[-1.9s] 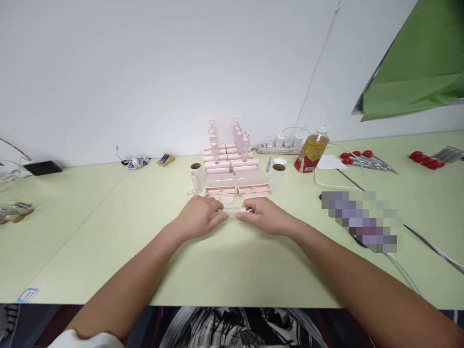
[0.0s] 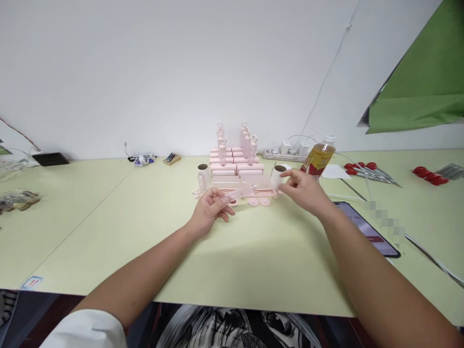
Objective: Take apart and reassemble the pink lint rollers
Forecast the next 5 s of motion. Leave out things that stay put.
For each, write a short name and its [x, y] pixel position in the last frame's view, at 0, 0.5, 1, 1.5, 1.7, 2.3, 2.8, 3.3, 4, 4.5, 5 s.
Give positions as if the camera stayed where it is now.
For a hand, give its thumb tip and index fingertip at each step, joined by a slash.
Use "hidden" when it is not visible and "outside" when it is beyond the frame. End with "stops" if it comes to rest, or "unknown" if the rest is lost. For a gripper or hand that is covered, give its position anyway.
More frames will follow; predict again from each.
translucent pink roller handle: [238, 193] [289, 181] [282, 187] stops
white lint roll: [278, 176] [278, 176] [278, 176] [278, 176] [279, 176] [297, 174] [245, 186] [225, 206] [235, 210] [235, 213] [234, 214]
round pink end cap: [254, 201] [254, 201] [254, 201] [254, 201] [254, 201] [254, 201] [254, 201] [254, 200] [250, 207] [245, 204] [242, 204]
left hand: [231, 199]/[224, 197] [243, 213]/[240, 211] [241, 219]/[238, 222] [234, 213]/[232, 217] [234, 214]/[232, 218] [235, 215]/[233, 218] [240, 217]/[232, 187] [237, 215]/[233, 210] [242, 225]/[236, 218] [244, 230]/[241, 219] [243, 229]/[239, 220]
right hand: [275, 188]/[277, 180] [293, 171]/[297, 177] [280, 185]/[284, 182] [276, 180]/[283, 168] [282, 175]/[277, 169] [312, 162]/[301, 170] [279, 177]/[263, 181] [257, 208]/[249, 200] [251, 213]/[250, 214] [246, 210]/[253, 208] [243, 211]/[245, 208]

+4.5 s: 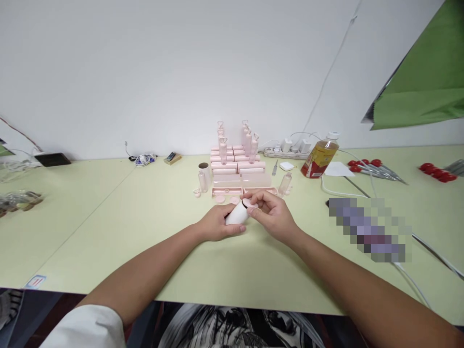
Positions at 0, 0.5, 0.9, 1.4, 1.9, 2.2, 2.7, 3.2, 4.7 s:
white lint roll: [237, 213] [236, 214] [236, 210] [231, 209] [235, 223] [237, 225] [230, 214] [232, 200] [228, 195]
round pink end cap: [247, 203] [244, 203] [244, 200] [233, 192] hidden hidden hidden hidden hidden
round pink end cap: [267, 200] [267, 200] [267, 200] [267, 200] [262, 205] [260, 207] [256, 210] [254, 201] [242, 191]
left hand: [246, 229]/[243, 218] [245, 228]/[240, 220] [243, 223]/[236, 217] [239, 214]/[232, 191] [234, 208]/[223, 205] [232, 203]/[218, 209] [222, 192]/[228, 199] [223, 191]/[223, 197] [218, 187]/[221, 191]
right hand: [248, 209]/[255, 207] [245, 210]/[247, 207] [261, 201]/[264, 187] [266, 195]/[264, 181] [259, 210]/[261, 209] [257, 208]/[257, 205] [256, 214]/[255, 214] [253, 203]/[262, 208] [248, 213]/[247, 190]

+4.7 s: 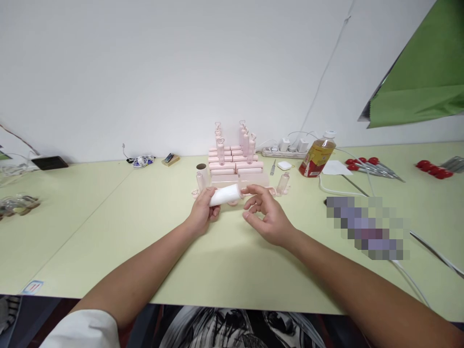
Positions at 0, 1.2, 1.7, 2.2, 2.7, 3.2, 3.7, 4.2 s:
white lint roll: [225, 195] [221, 210] [222, 209] [223, 211] [228, 220] [228, 222] [226, 221] [226, 226]
round pink end cap: [240, 191] [221, 229] [223, 225] [222, 229] [222, 239] [222, 241] [212, 235] hidden
pink roller frame: hidden [257, 195] [260, 203] [242, 235] [242, 237] [241, 237] [235, 233] [234, 236]
left hand: [215, 188]/[219, 192] [222, 190]/[220, 194] [219, 189]/[221, 193] [224, 191]/[224, 195] [234, 201]/[232, 206] [236, 204]/[234, 205] [234, 214]/[240, 204] [235, 228]/[248, 217]
right hand: [246, 214]/[245, 190] [276, 204]/[272, 201] [278, 195]/[273, 193] [257, 218]/[251, 218] [245, 215]/[249, 222] [241, 214]/[248, 222] [243, 208]/[234, 218] [241, 214]/[234, 229]

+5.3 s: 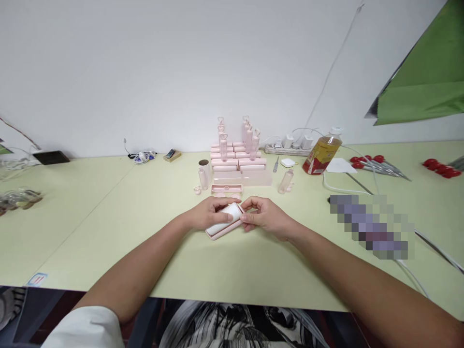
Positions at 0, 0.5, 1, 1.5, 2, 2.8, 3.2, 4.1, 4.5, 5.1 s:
translucent pink roller handle: [287, 180] [287, 180] [258, 193] [237, 209] [249, 216] [238, 205] [233, 201] [220, 201] [222, 204] [220, 205]
pink handle cap with loop: [285, 189] [285, 189] [285, 189] [285, 189] [285, 189] [285, 189] [287, 187] [245, 210] [246, 214] [238, 217]
white lint roll: [224, 219] [224, 211] [217, 203] [216, 203] [225, 208] [223, 184] [203, 176] [186, 187] [186, 189] [192, 184]
pink roller frame: [228, 228] [233, 218] [226, 206] [226, 207] [233, 211] [227, 194] [210, 184] [197, 192] [197, 195] [203, 191]
left hand: [232, 219]/[242, 204] [229, 200]/[236, 194] [227, 201]/[230, 189] [228, 202]/[229, 188] [236, 205]/[234, 191] [239, 201]/[242, 207] [222, 187]/[227, 189] [231, 196]/[226, 201] [233, 198]/[226, 204] [235, 205]/[229, 208]
right hand: [238, 216]/[242, 211] [283, 174]/[293, 165] [254, 198]/[254, 192] [242, 217]/[234, 206] [246, 218]/[238, 211] [238, 212]/[234, 200] [286, 188]/[285, 185] [239, 215]/[248, 223] [238, 215]/[252, 227] [240, 208]/[241, 227]

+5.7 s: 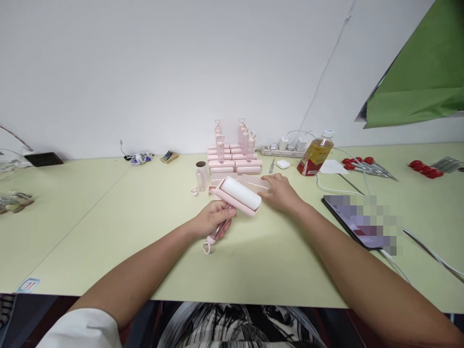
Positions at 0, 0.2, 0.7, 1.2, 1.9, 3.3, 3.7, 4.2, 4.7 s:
translucent pink roller handle: [218, 227] [220, 230] [219, 228] [219, 228] [220, 226] [226, 89] [231, 111] [233, 123] [235, 124]
pink handle cap with loop: [208, 245] [208, 249] [208, 246] [208, 245] [211, 246] [225, 64] [232, 92] [234, 100] [235, 109]
white lint roll: [241, 193] [241, 198] [240, 196] [240, 195] [237, 194] [228, 127] [231, 137] [233, 145] [235, 146]
pink roller frame: [236, 203] [237, 208] [235, 205] [235, 204] [235, 201] [229, 119] [231, 130] [233, 141] [234, 141]
translucent roller cover: [253, 182] [253, 178] [247, 184] [241, 191] [238, 190] [228, 132] [232, 141] [233, 149] [235, 150]
left hand: [238, 212]/[231, 221] [236, 209]/[237, 221] [236, 207]/[235, 218] [236, 207]/[234, 218] [236, 203]/[236, 216] [234, 88]/[220, 94] [237, 108]/[228, 106] [235, 105]/[222, 111] [203, 163]/[198, 163]
right hand: [259, 191]/[260, 178] [262, 184]/[263, 178] [256, 190]/[250, 182] [255, 188]/[246, 184] [246, 213]/[241, 190] [235, 208]/[231, 206] stops

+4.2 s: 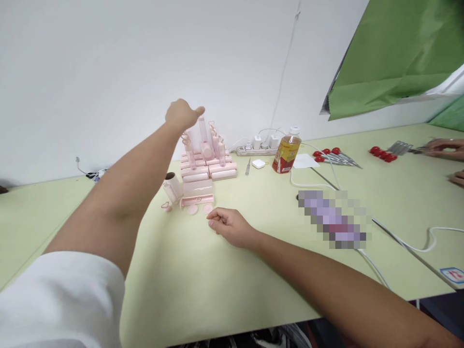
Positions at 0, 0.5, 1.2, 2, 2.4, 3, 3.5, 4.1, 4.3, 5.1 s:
pink handle cap with loop: [197, 104] [199, 114] stops
white lint roll: [173, 185] [173, 185] [174, 185] [231, 197] [235, 196] [217, 216] [219, 216] [220, 215] [223, 212] [230, 214]
round pink end cap: [192, 209] [192, 209] [192, 209] [197, 209] [199, 209] [197, 206] [206, 209] [211, 206] [216, 200] [226, 196]
left hand: [202, 109]/[190, 116] [174, 174]/[169, 175] [180, 175]/[171, 178] [208, 189]/[202, 201] [209, 219]/[208, 221] [199, 199]/[206, 203] [206, 209]/[204, 211] [202, 209]/[203, 204] [191, 208]/[174, 188] [199, 218]/[198, 218]
right hand: [209, 224]/[208, 223] [211, 222]/[209, 221] [212, 223]/[210, 221] [227, 205]/[229, 188] [229, 195]/[234, 194] [211, 229]/[210, 216] [210, 228]/[210, 218] [209, 225]/[214, 220] [213, 216]/[218, 214] [220, 207]/[224, 207]

